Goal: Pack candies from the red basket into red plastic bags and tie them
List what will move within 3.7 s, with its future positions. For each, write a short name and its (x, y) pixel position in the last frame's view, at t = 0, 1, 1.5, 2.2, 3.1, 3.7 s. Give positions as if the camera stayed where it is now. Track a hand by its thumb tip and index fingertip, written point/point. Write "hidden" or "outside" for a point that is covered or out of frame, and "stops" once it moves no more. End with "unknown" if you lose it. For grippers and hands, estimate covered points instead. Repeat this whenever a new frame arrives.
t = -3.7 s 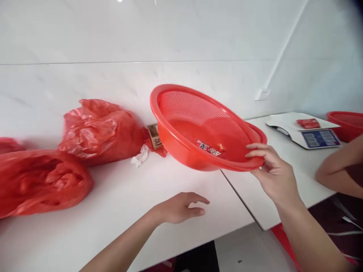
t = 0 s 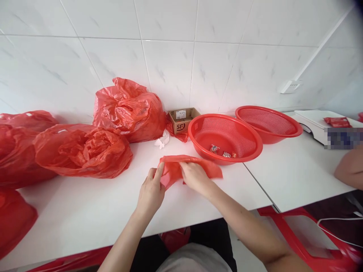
small red plastic bag: (180, 169) (180, 188) (183, 186) (192, 187) (187, 183) (186, 183)
bunch of red candy packets: (221, 152) (221, 152) (221, 152) (208, 147) (183, 182) (183, 182)
left hand: (157, 184)/(163, 162) (165, 200)/(168, 201) (152, 194)/(154, 188) (170, 186)/(159, 168) (166, 195)/(157, 171) (165, 195)/(156, 172)
right hand: (185, 173)/(175, 167) (209, 188)/(194, 173) (220, 155)/(211, 140) (202, 156)/(199, 148) (209, 150)/(203, 139) (210, 158)/(201, 152)

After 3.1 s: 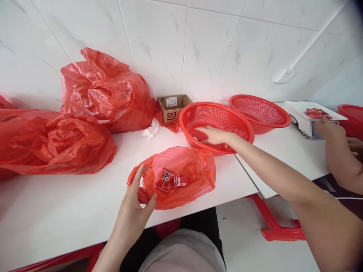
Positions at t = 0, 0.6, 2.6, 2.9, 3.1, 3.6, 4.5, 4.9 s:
small red plastic bag: (176, 177) (175, 177) (169, 176) (168, 176) (169, 176) (167, 176) (167, 179) (168, 185)
red candy packet: (200, 138) (199, 139) (181, 166) stops
small red wrapped candy: hidden hidden (197, 138) (202, 126) (194, 124) (187, 135) (173, 158) (150, 182)
left hand: (153, 191)/(143, 166) (152, 191)/(142, 167) (153, 193)/(135, 168) (154, 192)/(137, 167) (155, 192)/(139, 167) (152, 194)/(132, 168) (155, 192)/(137, 166) (126, 192)/(104, 168)
right hand: (201, 141)/(195, 129) (201, 150)/(192, 143) (202, 143)/(200, 141) (198, 130)/(198, 130) (193, 128)/(189, 128) (200, 149)/(199, 146) (180, 160)/(180, 154) (208, 172)/(199, 167)

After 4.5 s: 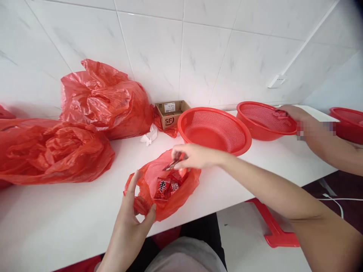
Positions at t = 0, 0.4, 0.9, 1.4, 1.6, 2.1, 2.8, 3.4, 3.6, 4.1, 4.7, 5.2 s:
small red plastic bag: (166, 185) (167, 192) (169, 196) (147, 194) (143, 194) (136, 186) (151, 165) (156, 182) (160, 184) (151, 187) (155, 186) (157, 187)
bunch of red candy packets: (166, 188) (166, 188) (157, 193) hidden hidden hidden hidden hidden hidden hidden hidden hidden
red candy packet: (180, 174) (180, 174) (186, 180) hidden hidden hidden hidden hidden hidden hidden hidden hidden
small red wrapped candy: (172, 164) (149, 189) (140, 190) hidden hidden hidden hidden hidden hidden hidden hidden hidden
left hand: (154, 199)/(136, 172) (124, 200)/(103, 176) (110, 179)/(115, 176) (152, 163)/(143, 127) (161, 153)/(156, 157) (146, 152)/(149, 157) (126, 176)/(135, 178) (140, 161)/(149, 154) (152, 164)/(156, 168) (144, 159)/(136, 171) (151, 172)/(148, 174) (146, 169)/(141, 173)
right hand: (178, 166)/(178, 160) (208, 177)/(198, 172) (203, 145)/(196, 148) (165, 137)/(158, 139) (134, 140)/(113, 133) (143, 153)/(141, 150) (168, 128)/(175, 137) (131, 147)/(145, 152) (127, 156)/(138, 159) (145, 147)/(144, 142) (150, 178)/(146, 164) (149, 176)/(147, 169)

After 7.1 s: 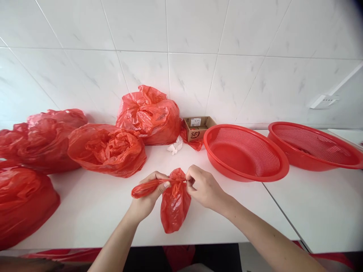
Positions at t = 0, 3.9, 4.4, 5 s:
red plastic basket: (315, 147) hidden (290, 128) (239, 155)
left hand: (168, 182)/(168, 186) (215, 157)/(204, 152) (250, 174)/(247, 167) (116, 149)/(108, 141)

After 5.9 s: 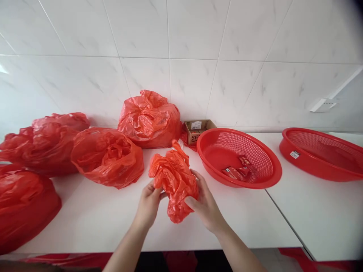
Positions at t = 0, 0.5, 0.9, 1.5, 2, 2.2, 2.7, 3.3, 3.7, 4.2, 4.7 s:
small red plastic bag: (181, 198) (197, 181) (187, 184) (187, 191) (185, 195) (187, 193) (179, 197) (191, 206) (182, 190) (183, 200) (188, 195)
right hand: (187, 195)/(189, 174) (202, 191)/(203, 190) (199, 200)/(197, 196) (202, 209)/(194, 194) (208, 214)/(193, 203) (207, 216)/(195, 201) (201, 222)/(196, 216) (222, 212)/(217, 206) (201, 205)/(196, 195) (205, 203)/(203, 204) (227, 204)/(219, 195)

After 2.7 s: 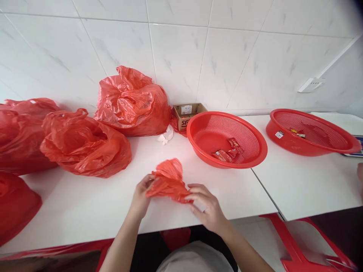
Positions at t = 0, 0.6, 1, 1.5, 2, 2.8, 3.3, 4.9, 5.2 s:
small red plastic bag: (168, 184) (179, 192) (172, 176) (172, 186) (177, 181) (163, 183) (163, 182) (184, 195) (178, 192)
bunch of red candy packets: (222, 156) (222, 156) (222, 156) (222, 156) (222, 156) (222, 156) (222, 156) (196, 160) (188, 183)
left hand: (161, 182)/(157, 182) (173, 192)/(152, 169) (145, 191)/(150, 180) (171, 199)/(173, 193) (144, 190)/(153, 175) (126, 173)/(124, 163) (164, 179)/(148, 167) (161, 196)/(158, 173) (163, 195)/(155, 173)
right hand: (190, 204)/(185, 199) (209, 194)/(204, 189) (191, 188)/(186, 180) (194, 187)/(192, 187) (214, 186)/(207, 178) (199, 200)/(182, 185) (178, 179)/(172, 178) (192, 154)/(193, 148) (190, 186)/(179, 175)

